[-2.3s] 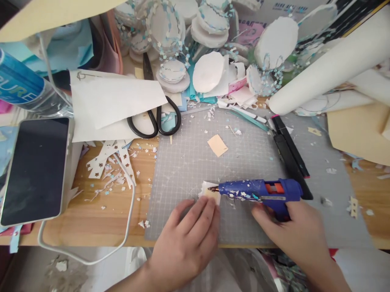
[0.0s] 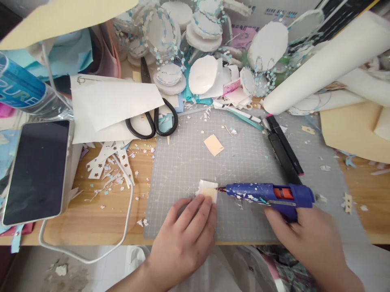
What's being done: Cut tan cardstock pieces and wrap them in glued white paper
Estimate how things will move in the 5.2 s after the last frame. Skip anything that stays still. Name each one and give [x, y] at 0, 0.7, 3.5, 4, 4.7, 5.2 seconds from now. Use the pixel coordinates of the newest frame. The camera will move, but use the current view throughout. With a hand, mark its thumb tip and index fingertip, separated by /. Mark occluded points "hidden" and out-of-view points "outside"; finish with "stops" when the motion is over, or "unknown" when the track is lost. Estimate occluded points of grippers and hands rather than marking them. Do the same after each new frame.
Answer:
blue hot glue gun: [273, 195] [270, 198] [363, 185] stops
right hand: [271, 205]/[272, 203] [268, 204]/[270, 205] [281, 220]/[271, 205] [229, 191]/[219, 184] [224, 189]/[219, 188] [224, 186]/[219, 188]

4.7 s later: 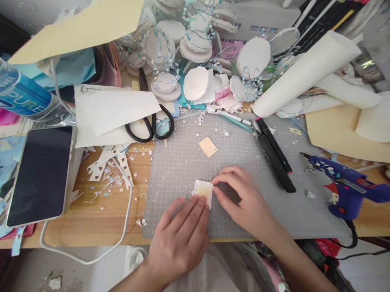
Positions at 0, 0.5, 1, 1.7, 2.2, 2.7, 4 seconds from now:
tan card wrapped in white paper: [203, 193] [203, 193] [203, 194] [208, 190] [207, 196] [212, 203] [217, 210]
left hand: [201, 224]/[212, 209] [201, 224]/[211, 210] [201, 218]/[208, 201] [214, 210]/[200, 179] [219, 212]/[216, 215] [220, 214]/[224, 225] [225, 221]/[227, 236]
right hand: [218, 187]/[214, 186] [218, 185]/[213, 187] [217, 185]/[212, 188] [232, 184]/[233, 193] [234, 198]/[238, 200] [236, 200]/[240, 214] [239, 233]/[230, 224]

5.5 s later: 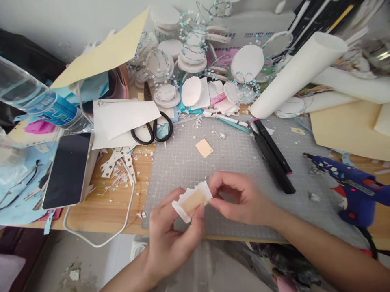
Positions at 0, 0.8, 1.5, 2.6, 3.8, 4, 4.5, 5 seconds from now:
tan card wrapped in white paper: [193, 202] [194, 197] [183, 190] [202, 207] [203, 207] [205, 208] [203, 206] [207, 188]
left hand: [199, 210]/[199, 221] [197, 201]/[200, 215] [194, 195]/[197, 205] [215, 219]/[221, 231] [214, 218]/[218, 223] [216, 220]/[222, 222] [213, 217]/[218, 219] [202, 205]/[195, 184]
right hand: [209, 201]/[214, 202] [208, 197]/[212, 202] [210, 207]/[196, 188] [214, 217]/[226, 235] [211, 209]/[226, 220] [211, 205]/[230, 218] [215, 196]/[232, 219] [213, 199]/[240, 209]

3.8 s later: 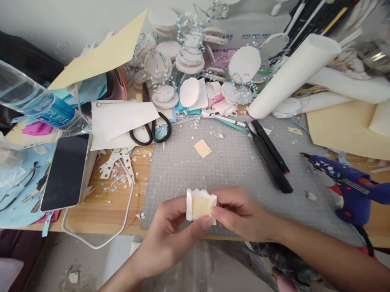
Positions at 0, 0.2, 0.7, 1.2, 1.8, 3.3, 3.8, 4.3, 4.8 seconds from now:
tan card wrapped in white paper: [201, 207] [203, 208] [201, 206] [205, 189] [205, 189] [205, 189] [207, 193] [202, 196] [202, 198]
left hand: [212, 218]/[216, 223] [214, 220]/[220, 222] [210, 217]/[216, 219] [200, 206]/[193, 185] [201, 206]/[207, 210] [187, 189]/[181, 199] [201, 196]/[201, 192] [191, 191]/[194, 193] [191, 193]/[194, 191]
right hand: [209, 209]/[223, 220] [209, 205]/[228, 217] [212, 196]/[230, 218] [210, 199]/[237, 209] [207, 205]/[239, 206] [214, 179]/[210, 175] [207, 191]/[209, 192] [208, 188]/[212, 186] [207, 193]/[207, 188]

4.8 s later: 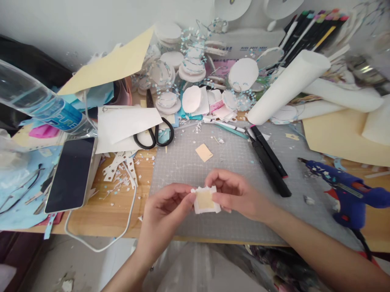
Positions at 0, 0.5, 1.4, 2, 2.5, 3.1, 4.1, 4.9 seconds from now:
blue hot glue gun: [344, 184] [344, 184] [344, 184] [344, 184] [344, 184] [344, 184] [344, 184] [370, 194]
tan card wrapped in white paper: [205, 200] [209, 202] [207, 203] [217, 211] [200, 185] [199, 189] [193, 210] [196, 197]
left hand: [194, 195]/[197, 193] [198, 199]/[198, 193] [196, 196]/[201, 192] [204, 223]/[212, 206] [192, 194]/[194, 197] [187, 185]/[191, 189] [134, 234]/[144, 216] [194, 206]/[199, 190]
right hand: [210, 195]/[209, 190] [212, 194]/[212, 192] [211, 196]/[213, 194] [219, 198]/[220, 196] [209, 189]/[214, 191] [207, 188]/[215, 197] [276, 252]/[273, 259] [341, 208]/[359, 203]

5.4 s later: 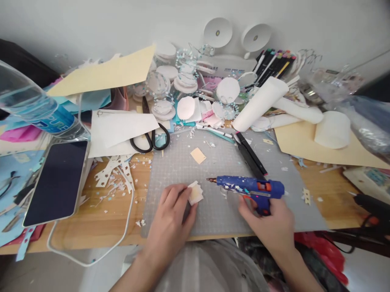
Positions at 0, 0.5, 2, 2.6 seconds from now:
blue hot glue gun: [253, 188] [237, 188] [235, 188] [239, 186]
right hand: [241, 197]/[250, 192] [233, 196]/[239, 190] [235, 197]/[238, 190] [227, 191]/[240, 190]

